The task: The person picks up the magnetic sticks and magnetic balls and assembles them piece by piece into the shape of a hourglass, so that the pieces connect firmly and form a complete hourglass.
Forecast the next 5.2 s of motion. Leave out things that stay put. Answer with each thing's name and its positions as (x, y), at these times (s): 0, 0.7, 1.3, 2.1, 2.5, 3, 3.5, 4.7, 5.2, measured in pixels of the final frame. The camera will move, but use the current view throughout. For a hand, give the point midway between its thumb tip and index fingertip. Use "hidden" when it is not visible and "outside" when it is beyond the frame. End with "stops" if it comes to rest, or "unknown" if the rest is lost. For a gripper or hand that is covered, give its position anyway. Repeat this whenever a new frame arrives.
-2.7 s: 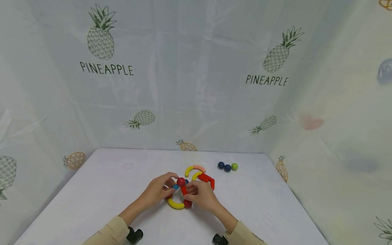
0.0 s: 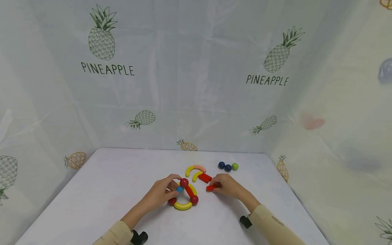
red magnetic stick: (211, 188) (192, 174) (186, 174) stops
left hand: (180, 189) (180, 189) (180, 189) (180, 187) (181, 178) (184, 176) stops
right hand: (211, 191) (192, 177) (186, 178) (186, 178) (186, 177) (187, 177) (198, 177) (229, 172) (229, 176)

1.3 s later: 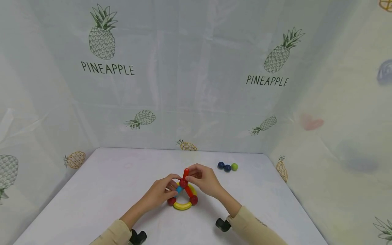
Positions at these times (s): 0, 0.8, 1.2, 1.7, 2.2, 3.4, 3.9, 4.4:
left hand: (180, 189) (180, 187) (180, 178) (184, 176) stops
right hand: (186, 178) (185, 178) (185, 177) (186, 177) (197, 177) (228, 173) (228, 176) (225, 177)

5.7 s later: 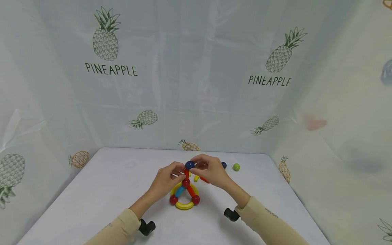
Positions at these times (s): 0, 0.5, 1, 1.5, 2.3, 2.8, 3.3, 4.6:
dark blue magnetic ball: (190, 165) (188, 165) (188, 165) (187, 165) (179, 166) (175, 167) stops
red magnetic stick: (205, 180) (205, 180) (205, 180) (205, 180) (205, 180) (205, 178) (205, 179) (196, 174)
left hand: (186, 175) (185, 174) (186, 168) (186, 167) (178, 168) (174, 169) stops
right hand: (191, 168) (189, 169) (191, 168) (190, 169) (202, 176) (205, 179) (203, 182) (194, 176)

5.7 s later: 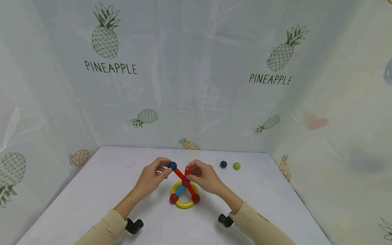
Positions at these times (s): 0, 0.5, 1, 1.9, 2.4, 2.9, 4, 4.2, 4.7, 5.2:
dark blue magnetic ball: (224, 164) (224, 164) (224, 164) (224, 164) (224, 164) (223, 166) (215, 165) (212, 163) (201, 161) (192, 162)
right hand: (186, 175) (187, 174) (187, 174) (215, 167) (221, 167) (222, 169) (214, 168) (211, 166) (200, 164) (191, 165)

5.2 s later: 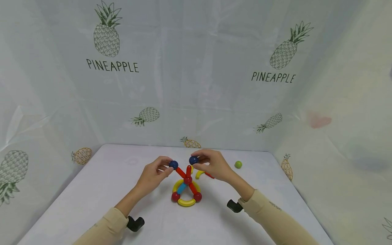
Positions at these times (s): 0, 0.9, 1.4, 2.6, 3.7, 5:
yellow curved magnetic stick: (199, 174) (199, 174) (199, 174) (199, 172) (202, 170) (192, 146)
right hand: (193, 164) (188, 168) (191, 167) (198, 175) (201, 173) (190, 149)

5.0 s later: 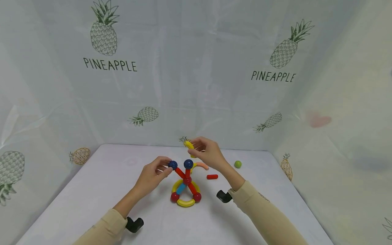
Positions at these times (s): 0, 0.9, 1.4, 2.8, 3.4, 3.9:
dark blue magnetic ball: (189, 164) (189, 164) (192, 164) (199, 165) stops
yellow curved magnetic stick: (191, 147) (190, 149) (189, 149) (190, 156) stops
right hand: (189, 149) (189, 150) (189, 151) (189, 158) (188, 160) (192, 163)

